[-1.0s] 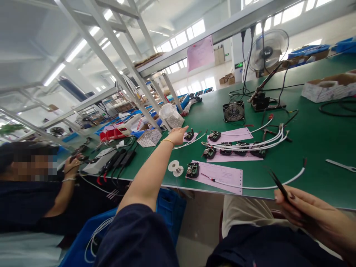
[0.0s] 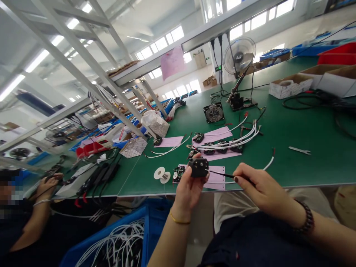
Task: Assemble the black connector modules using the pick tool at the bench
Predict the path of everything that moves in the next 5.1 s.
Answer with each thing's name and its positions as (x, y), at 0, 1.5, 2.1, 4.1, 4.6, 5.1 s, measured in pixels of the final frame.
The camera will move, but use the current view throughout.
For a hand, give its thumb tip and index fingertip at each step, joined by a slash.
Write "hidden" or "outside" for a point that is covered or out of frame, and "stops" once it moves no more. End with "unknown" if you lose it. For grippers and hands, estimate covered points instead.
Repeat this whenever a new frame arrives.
black tweezers (pick tool): (224, 175) (224, 189) (224, 180) hidden (216, 179) (218, 177)
black connector module: (199, 168) (211, 187) (211, 180) (174, 140) stops
black connector module: (158, 141) (158, 141) (158, 141) (168, 155) (200, 177) (205, 179)
left hand: (191, 166)/(199, 156) (221, 194)/(214, 176) (215, 184)/(211, 173) (161, 150)/(172, 149) (201, 182)/(199, 166) (207, 182)/(205, 169)
right hand: (235, 178)/(238, 186) (226, 185)/(231, 196) (226, 181)/(228, 185) unknown

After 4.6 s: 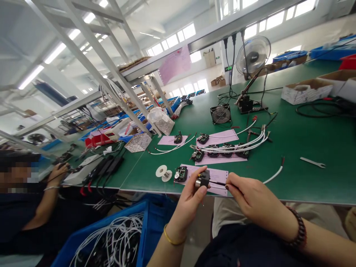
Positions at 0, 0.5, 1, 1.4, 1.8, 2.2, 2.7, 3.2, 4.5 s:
black tweezers (pick tool): (219, 184) (221, 182) (223, 188) (223, 190) (221, 189) (223, 197) (270, 151) (273, 154) (230, 172)
black connector module: (202, 179) (208, 182) (210, 186) (211, 189) (209, 188) (211, 195) (158, 138) hidden (163, 137)
black connector module: (202, 139) (202, 139) (202, 139) (202, 139) (202, 139) (202, 139) (202, 139) (202, 139) (213, 168)
left hand: (203, 185)/(202, 168) (209, 186)/(208, 172) (217, 196)/(212, 178) (218, 198)/(214, 180) (216, 198)/(212, 180) (222, 209)/(217, 187) (163, 139)/(160, 134) (174, 134)/(178, 125) (211, 170)/(211, 158)
right hand: (226, 186)/(229, 193) (227, 184)/(229, 191) (226, 185)/(230, 194) (224, 189)/(231, 200) (224, 190)/(229, 198) (224, 200)/(233, 206) (273, 155)/(276, 166) (277, 158)/(275, 167) (243, 176)/(245, 185)

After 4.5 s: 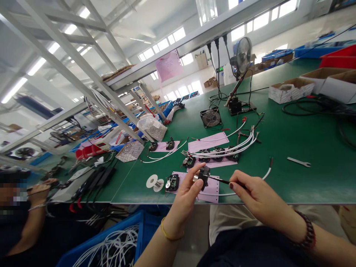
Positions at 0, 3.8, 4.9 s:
black tweezers (pick tool): (219, 179) hidden (265, 149)
black connector module: (202, 177) (182, 170) (191, 144)
left hand: (199, 179)/(201, 165) (191, 182)/(188, 159) (192, 160)/(199, 149)

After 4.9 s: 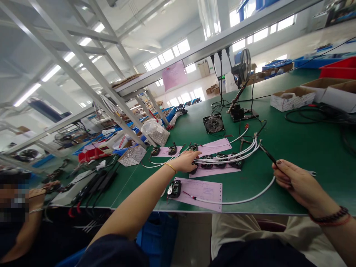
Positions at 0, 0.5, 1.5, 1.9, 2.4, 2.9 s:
black tweezers (pick tool): (269, 156) (269, 156) (266, 161) (221, 198) (223, 201) (227, 203)
black connector module: hidden (191, 168) (188, 166) (202, 194) (207, 196) (213, 202)
left hand: (195, 166)/(202, 154) (199, 153)/(200, 152) (188, 174)/(192, 157) (193, 193)/(203, 181) (206, 202)/(205, 184) (213, 207)/(211, 191)
right hand: (278, 162)/(273, 171) (276, 162)/(273, 170) (271, 169)/(269, 174) (232, 201)/(237, 213) (234, 204)/(238, 215) (233, 206)/(232, 211)

